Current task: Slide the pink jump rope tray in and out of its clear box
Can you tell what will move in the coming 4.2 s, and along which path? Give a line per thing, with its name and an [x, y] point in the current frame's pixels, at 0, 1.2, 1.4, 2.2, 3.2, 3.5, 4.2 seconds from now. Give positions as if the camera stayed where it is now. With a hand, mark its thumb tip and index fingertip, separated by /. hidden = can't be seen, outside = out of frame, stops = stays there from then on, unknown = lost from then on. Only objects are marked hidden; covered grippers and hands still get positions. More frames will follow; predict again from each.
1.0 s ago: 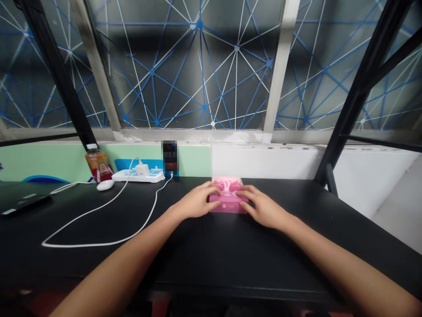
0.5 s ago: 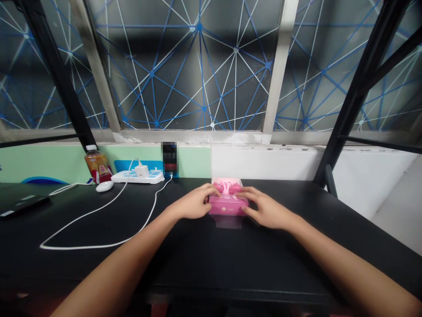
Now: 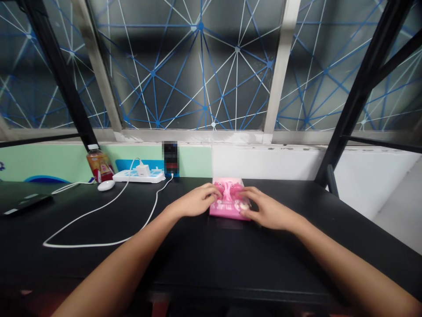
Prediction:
pink jump rope on cardboard tray: [228, 199] [236, 229] [236, 229] [234, 230] [231, 226] [230, 215] [232, 218]
clear plastic box: [228, 194] [228, 188] [228, 185] [228, 185] [226, 187] [228, 190] [228, 193]
left hand: [218, 197]/[224, 199] [217, 190]/[216, 188] [224, 213]/[220, 202] [223, 211]/[215, 206] [208, 196]/[214, 194] [214, 201]/[223, 196] [211, 201]/[219, 198]
right hand: [243, 215]/[236, 196] [248, 206]/[242, 205] [242, 213]/[239, 199] [233, 221]/[230, 212] [230, 232]/[218, 222] [230, 224]/[220, 211] [244, 217]/[228, 209]

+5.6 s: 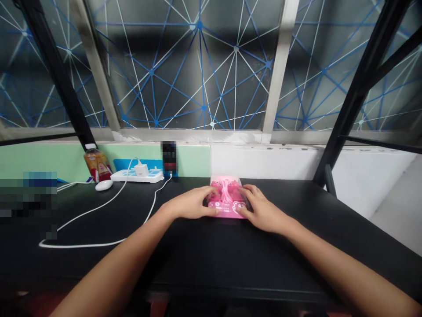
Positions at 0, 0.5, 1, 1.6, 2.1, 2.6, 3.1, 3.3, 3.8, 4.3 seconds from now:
pink jump rope on cardboard tray: [227, 198] [226, 195] [226, 195] [225, 195] [226, 196] [226, 196] [227, 198] [227, 198] [226, 200] [226, 209]
left hand: [219, 210]/[221, 196] [211, 203]/[218, 197] [210, 205]/[217, 197] [212, 202]/[219, 197] [217, 203]/[224, 196] [213, 204]/[224, 198] [212, 206]/[223, 199] [217, 199]/[224, 199] stops
right hand: [240, 208]/[237, 190] [244, 204]/[239, 196] [243, 205]/[239, 196] [239, 224]/[237, 209] [240, 205]/[233, 194] [242, 205]/[232, 193] [242, 206]/[234, 196] [242, 202]/[235, 196] [241, 217]/[233, 194] [244, 242]/[232, 249]

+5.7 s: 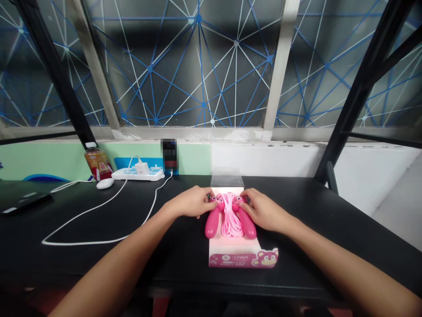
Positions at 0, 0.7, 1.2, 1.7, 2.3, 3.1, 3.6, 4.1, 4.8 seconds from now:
pink jump rope on cardboard tray: [233, 225] [231, 224] [229, 229] [229, 230] [234, 219] [229, 196] [230, 201] [229, 198] [229, 197]
clear plastic box: [227, 182] [227, 182] [226, 182] [225, 183] [231, 191] [228, 190] [229, 194] stops
left hand: [218, 204]/[214, 203] [222, 199]/[218, 195] [210, 191]/[215, 184] [210, 191]/[214, 187] [214, 200]/[225, 195] [215, 200]/[222, 198] [221, 216]/[223, 200] [221, 214]/[225, 198] [216, 203]/[223, 196]
right hand: [240, 203]/[241, 202] [230, 233]/[217, 220] [233, 245]/[217, 231] [232, 241]/[216, 227] [233, 296]/[217, 263] [244, 208]/[235, 203] [243, 208]/[237, 193] [242, 203]/[238, 192] [244, 204]/[240, 197]

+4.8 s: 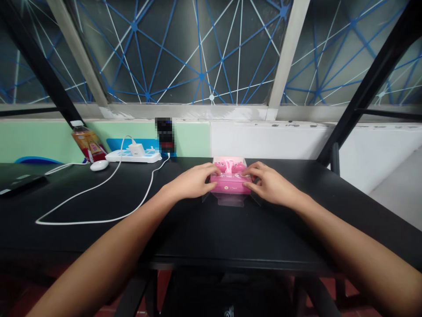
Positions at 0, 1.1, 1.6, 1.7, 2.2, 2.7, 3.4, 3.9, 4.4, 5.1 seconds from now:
pink jump rope on cardboard tray: [229, 177] [229, 177] [229, 177] [228, 178] [228, 177] [229, 179] [231, 185] [230, 179] [231, 176] [237, 196]
clear plastic box: [229, 175] [229, 176] [229, 175] [228, 176] [228, 175] [229, 177] [231, 184] [230, 177] [231, 174] [233, 162]
left hand: [215, 183]/[223, 176] [212, 187]/[223, 179] [213, 185]/[221, 177] [213, 185]/[221, 178] [213, 185]/[220, 179] [214, 185]/[221, 179] [218, 191]/[224, 182] [217, 186]/[224, 179] [220, 179]/[224, 177] [224, 166]/[220, 165]
right hand: [246, 184]/[241, 177] [250, 186]/[243, 177] [248, 187]/[240, 184] [248, 188]/[241, 190] [242, 207]/[239, 195] [243, 199]/[239, 193] [244, 198]/[239, 194] [247, 188]/[239, 184] [245, 183]/[238, 180] [258, 248]/[256, 254]

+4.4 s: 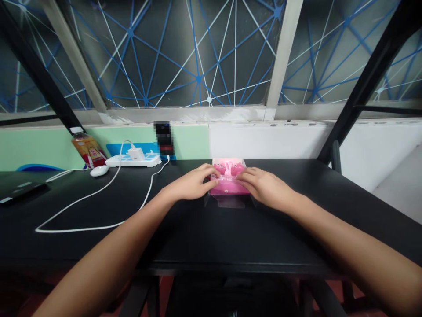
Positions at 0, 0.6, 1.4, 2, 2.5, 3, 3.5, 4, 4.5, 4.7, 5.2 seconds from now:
pink jump rope on cardboard tray: [229, 178] [235, 199] [231, 215] [229, 214] [230, 214] [226, 218] [225, 216] [228, 205] [223, 214] [223, 213] [223, 186]
clear plastic box: [229, 176] [231, 164] [225, 167] [225, 167] [225, 167] [222, 169] [220, 169] [223, 171] [222, 176] [222, 177] [223, 174]
left hand: [218, 181]/[223, 179] [221, 168]/[218, 167] [220, 194]/[214, 189] [217, 195]/[211, 189] [212, 180]/[212, 176] [208, 179]/[210, 174] [203, 179]/[207, 175] [206, 180]/[211, 180] [204, 181]/[211, 179] [205, 181]/[212, 178] [206, 180]/[213, 183]
right hand: [243, 185]/[237, 182] [257, 253]/[255, 260] [238, 195]/[237, 186] [234, 197]/[234, 187] [230, 221]/[214, 203] [228, 231]/[210, 210] [225, 226]/[209, 207] [226, 209]/[220, 190] [217, 302]/[205, 266] [217, 289]/[206, 258] [218, 229]/[212, 216]

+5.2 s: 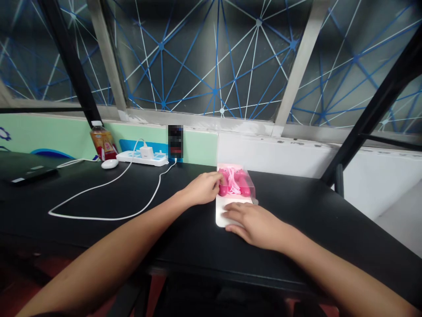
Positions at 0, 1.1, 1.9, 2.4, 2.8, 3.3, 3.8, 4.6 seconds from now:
pink jump rope on cardboard tray: [235, 193] [235, 184] [237, 182] [236, 181] [238, 179] [236, 179] [234, 180] [238, 190]
left hand: [218, 185]/[224, 188] [223, 191]/[227, 184] [222, 191]/[227, 182] [222, 189]/[231, 183] [224, 189]/[231, 180] [222, 187]/[228, 180] [217, 188]/[228, 179] [227, 187]/[228, 184]
right hand: [228, 231]/[221, 219] [252, 195]/[249, 186] [254, 193]/[252, 186] [251, 211]/[249, 200] [254, 189]/[249, 184] [253, 189]/[245, 184] [253, 190]/[243, 183] [252, 218]/[241, 189]

